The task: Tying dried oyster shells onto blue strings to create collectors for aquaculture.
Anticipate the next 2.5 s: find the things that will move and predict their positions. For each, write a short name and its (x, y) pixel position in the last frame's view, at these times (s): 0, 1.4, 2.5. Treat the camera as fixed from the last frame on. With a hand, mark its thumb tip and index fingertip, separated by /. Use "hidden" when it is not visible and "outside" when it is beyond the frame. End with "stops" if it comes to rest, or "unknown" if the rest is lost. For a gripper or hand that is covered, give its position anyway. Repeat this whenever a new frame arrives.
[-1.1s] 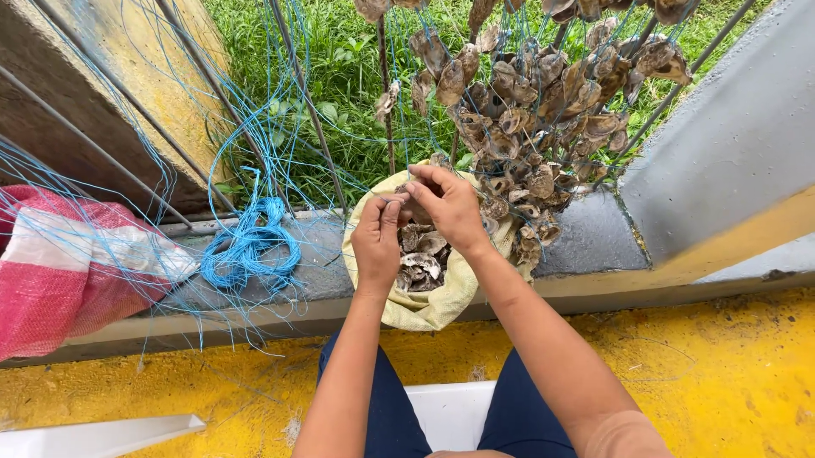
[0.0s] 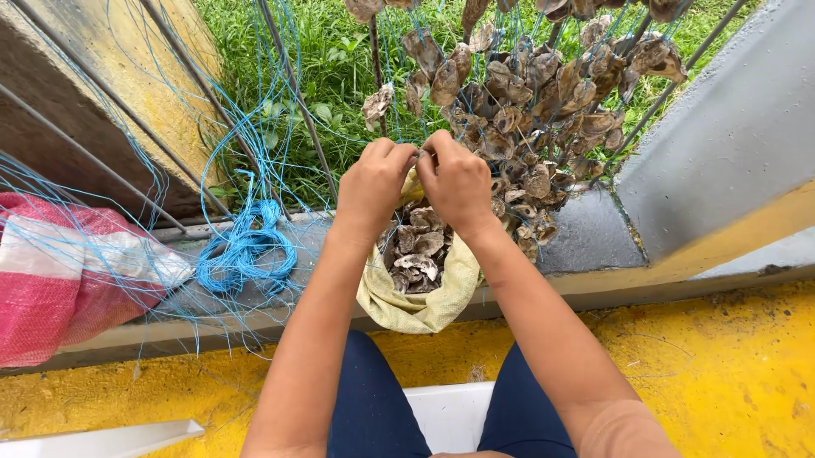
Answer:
dried oyster shell: (415, 159) (427, 175) (439, 177)
thin blue string: (423, 137) (418, 198) (447, 262)
left hand: (411, 161)/(409, 156) (401, 171)/(406, 163) (403, 185)/(412, 171)
right hand: (421, 153)/(429, 155) (455, 200)/(449, 199) (470, 309)/(465, 308)

